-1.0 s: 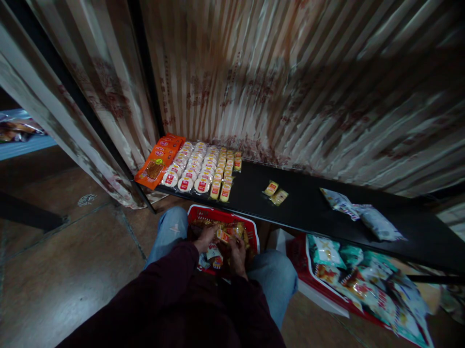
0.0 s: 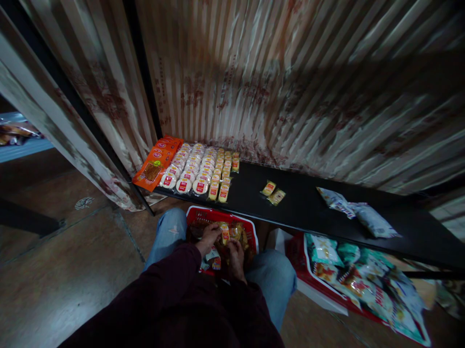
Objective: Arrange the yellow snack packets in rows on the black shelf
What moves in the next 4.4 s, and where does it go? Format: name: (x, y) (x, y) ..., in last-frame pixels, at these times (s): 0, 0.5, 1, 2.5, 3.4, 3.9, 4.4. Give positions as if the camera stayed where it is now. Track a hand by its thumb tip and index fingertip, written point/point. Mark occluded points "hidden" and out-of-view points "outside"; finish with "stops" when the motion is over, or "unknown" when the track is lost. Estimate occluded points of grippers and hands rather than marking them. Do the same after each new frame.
small yellow snack packet with red label: (225, 233) (226, 232) (229, 233) (233, 230) (244, 208) (244, 198) (245, 191)
left hand: (224, 229)/(223, 227) (224, 232)/(221, 230) (226, 235)/(226, 232) (231, 234)/(231, 228) (238, 215)/(242, 209) (238, 206)/(243, 200) (242, 198)/(246, 194)
right hand: (229, 241)/(229, 240) (229, 240)/(231, 237) (231, 240)/(233, 234) (235, 238)/(236, 231) (249, 216)/(247, 212) (248, 205)/(247, 202) (248, 196)/(247, 196)

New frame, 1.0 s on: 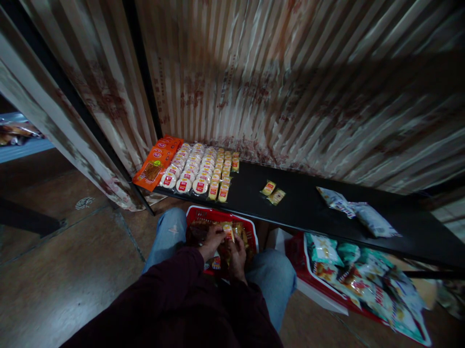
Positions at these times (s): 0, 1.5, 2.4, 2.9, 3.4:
small yellow snack packet with red label: (229, 233) (232, 229) (244, 208) (244, 198) (245, 191)
left hand: (226, 234)/(226, 231) (231, 233)/(231, 228) (238, 214)/(242, 208) (238, 206)/(243, 200) (242, 198)/(245, 193)
right hand: (231, 240)/(233, 234) (235, 238)/(236, 230) (248, 216)/(247, 212) (248, 204)/(246, 202) (248, 196)/(247, 195)

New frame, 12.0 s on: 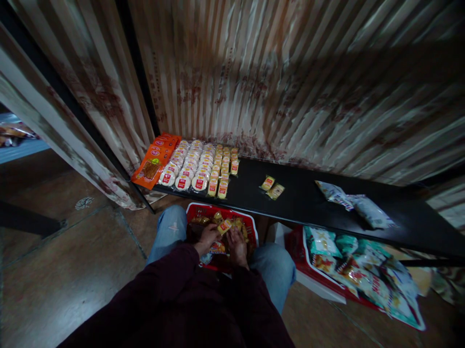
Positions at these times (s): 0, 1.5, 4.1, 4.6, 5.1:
small yellow snack packet with red label: (225, 227) (230, 227) (238, 210) (239, 211) (241, 207)
left hand: (223, 232)/(220, 227) (232, 238)/(230, 230) unknown
right hand: (235, 233)/(234, 229) (233, 236)/(233, 230) (237, 224)/(232, 218) (240, 224)/(239, 216) (242, 220)/(243, 213)

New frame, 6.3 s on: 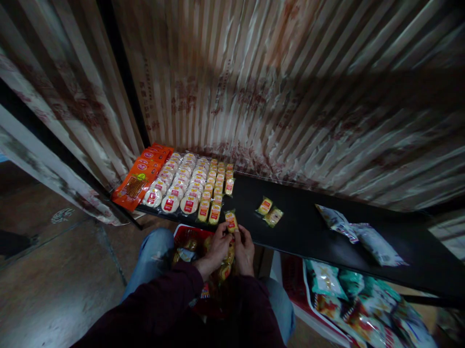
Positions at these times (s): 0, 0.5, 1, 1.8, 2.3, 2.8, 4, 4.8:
small yellow snack packet with red label: (232, 222) (234, 212) (235, 206) (231, 196) stops
left hand: (233, 237)/(231, 225) (235, 228)/(234, 215) (237, 220)/(237, 208) (235, 205)/(231, 199) unknown
right hand: (236, 230)/(237, 226) (239, 220)/(238, 217) (238, 215)/(236, 215) (236, 206)/(234, 205) (236, 205)/(234, 203) (237, 202)/(235, 201) (243, 181)/(236, 179) (243, 181)/(240, 179)

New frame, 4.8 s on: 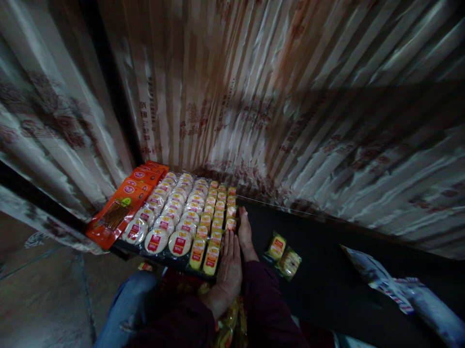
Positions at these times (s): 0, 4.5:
small yellow snack packet with red label: (230, 225) (226, 247)
left hand: (229, 256)/(236, 234) (222, 341)/(222, 331)
right hand: (246, 212)/(242, 207) outside/(231, 318)

